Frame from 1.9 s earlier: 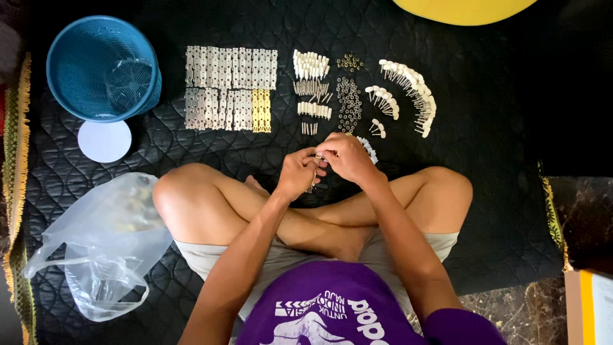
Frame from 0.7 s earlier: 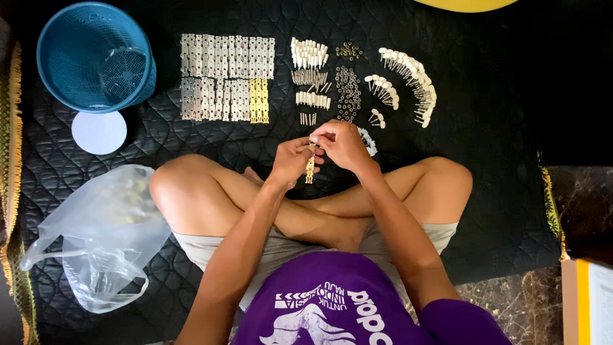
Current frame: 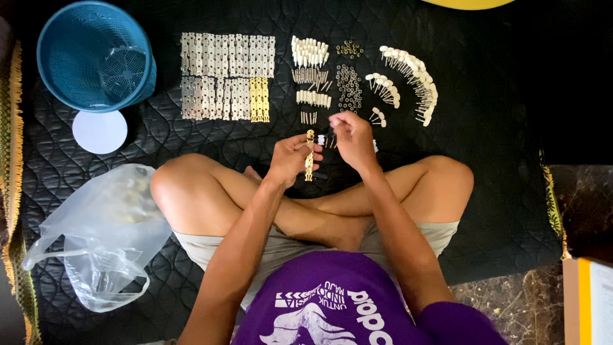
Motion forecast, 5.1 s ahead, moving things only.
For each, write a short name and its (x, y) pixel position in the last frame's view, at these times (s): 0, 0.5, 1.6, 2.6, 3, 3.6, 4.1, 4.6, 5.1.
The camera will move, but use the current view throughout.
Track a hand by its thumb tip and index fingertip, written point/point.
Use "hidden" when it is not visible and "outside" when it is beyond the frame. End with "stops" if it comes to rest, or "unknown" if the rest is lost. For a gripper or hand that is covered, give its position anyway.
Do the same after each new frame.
black-handled screwdriver: hidden hidden (327, 168) (341, 140) (337, 145) (334, 144) (334, 145) (332, 144) (341, 134)
right hand: (330, 126)/(324, 123) (313, 184)/(315, 175) (322, 171)/(324, 164) (349, 150)/(349, 138) (347, 153)/(343, 143) (345, 152)/(342, 146) (342, 152)/(341, 145) (343, 152)/(340, 145) (349, 145)/(347, 137)

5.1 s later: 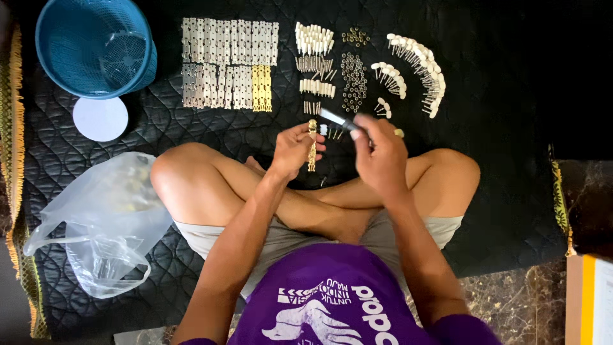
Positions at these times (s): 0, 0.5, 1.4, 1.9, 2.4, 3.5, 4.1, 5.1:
gold tuning machine plate: (312, 146) (284, 129) (269, 127) (270, 127) (271, 129) (297, 141) (310, 151) (311, 155)
black-handled screwdriver: (345, 124) (382, 133) (378, 135) (384, 135) (334, 143) (358, 123) (334, 127) (327, 130)
left hand: (314, 136)/(314, 128) (282, 120)/(281, 110) (264, 111)/(261, 106) (264, 112)/(264, 107) (267, 114)/(262, 109) (296, 131)/(297, 121) (312, 139)/(313, 132) (312, 142)/(316, 134)
right hand: (353, 135)/(351, 126) (369, 139)/(372, 127) (367, 135)/(365, 130) (369, 135)/(368, 132) (326, 149)/(327, 144) (334, 128)/(335, 123) (316, 131)/(315, 126) (318, 134)/(314, 131)

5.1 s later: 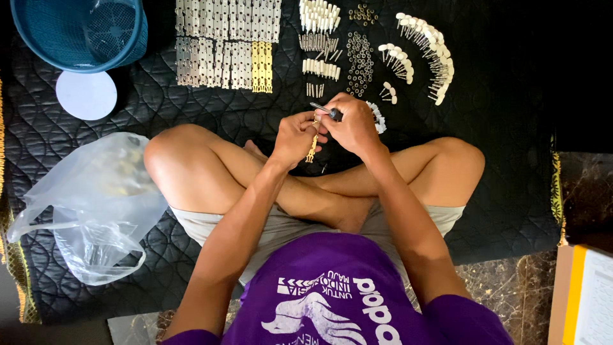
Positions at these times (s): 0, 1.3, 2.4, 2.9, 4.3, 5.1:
black-handled screwdriver: (333, 113) (332, 110) (352, 97) (343, 114) hidden hidden
right hand: (323, 117)/(320, 113) (323, 118)/(326, 114) (340, 106)/(338, 98) (355, 117)/(346, 113) (336, 119)/(334, 123) (336, 118)/(336, 128)

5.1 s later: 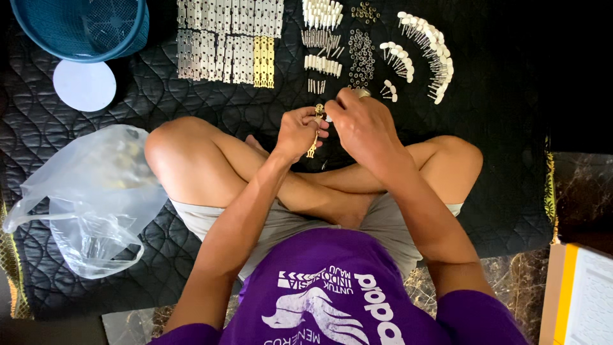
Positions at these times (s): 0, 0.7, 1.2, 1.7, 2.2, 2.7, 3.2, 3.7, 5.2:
right hand: (340, 112)/(340, 121) (338, 116)/(335, 106) (341, 111)/(338, 104) (332, 105)/(341, 103) (327, 107)/(337, 106) (323, 107)/(336, 101) (337, 111)/(334, 96) (335, 112)/(332, 99) (333, 98)/(332, 108)

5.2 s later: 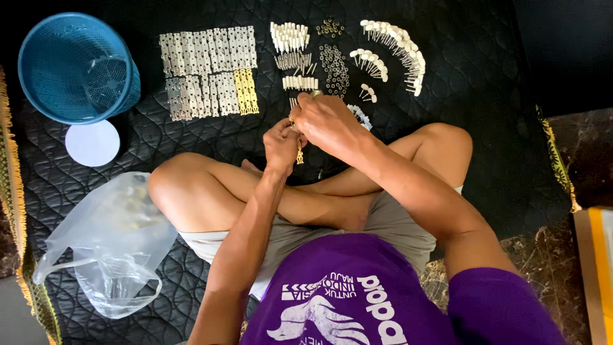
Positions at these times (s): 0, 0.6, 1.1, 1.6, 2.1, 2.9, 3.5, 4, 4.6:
gold tuning machine plate: (298, 142) (298, 143) (300, 143) (296, 135) (292, 141) (299, 140) (307, 131) stops
black-handled screwdriver: hidden hidden hidden (335, 116) (319, 148) (321, 148) (326, 148) stops
left hand: (292, 133)/(295, 122) (293, 135)/(295, 122) (293, 136)/(296, 122) (292, 126)/(291, 112) (285, 116)/(292, 117) (302, 118)/(300, 116) (308, 125)/(303, 108) (305, 121)/(302, 107) (305, 120)/(308, 117)
right hand: (307, 109)/(308, 119) (303, 119)/(307, 127) (298, 119)/(310, 127) (350, 126)/(345, 114) (320, 156)/(316, 153) (320, 155)/(321, 149) (350, 118)/(350, 109) (350, 117)/(351, 111) (354, 113)/(355, 106)

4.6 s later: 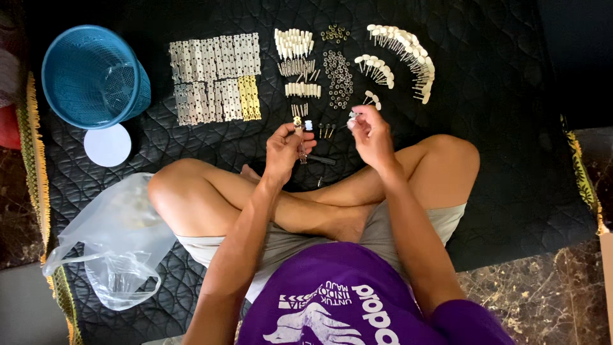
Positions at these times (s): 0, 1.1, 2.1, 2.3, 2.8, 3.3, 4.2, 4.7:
gold tuning machine plate: (300, 140) (305, 129) (301, 133) (294, 134) (289, 133) (284, 131) (287, 131) (293, 126)
white-knobbed tuning peg: (352, 115) (317, 135) (309, 140) (301, 140) (297, 139) (294, 138) (295, 138) hidden
left hand: (300, 130)/(304, 128) (306, 139)/(307, 119) (298, 140)/(309, 134) (290, 138)/(302, 132) (285, 139)/(296, 132) (283, 138)/(294, 131) (283, 138)/(294, 129) (291, 131)/(302, 126)
right hand: (351, 124)/(352, 117) (317, 134)/(315, 130) (311, 142)/(305, 141) (304, 141)/(300, 139) (301, 139)/(295, 137) (295, 141)/(290, 132) (297, 135)/(297, 144) (304, 130)/(303, 137)

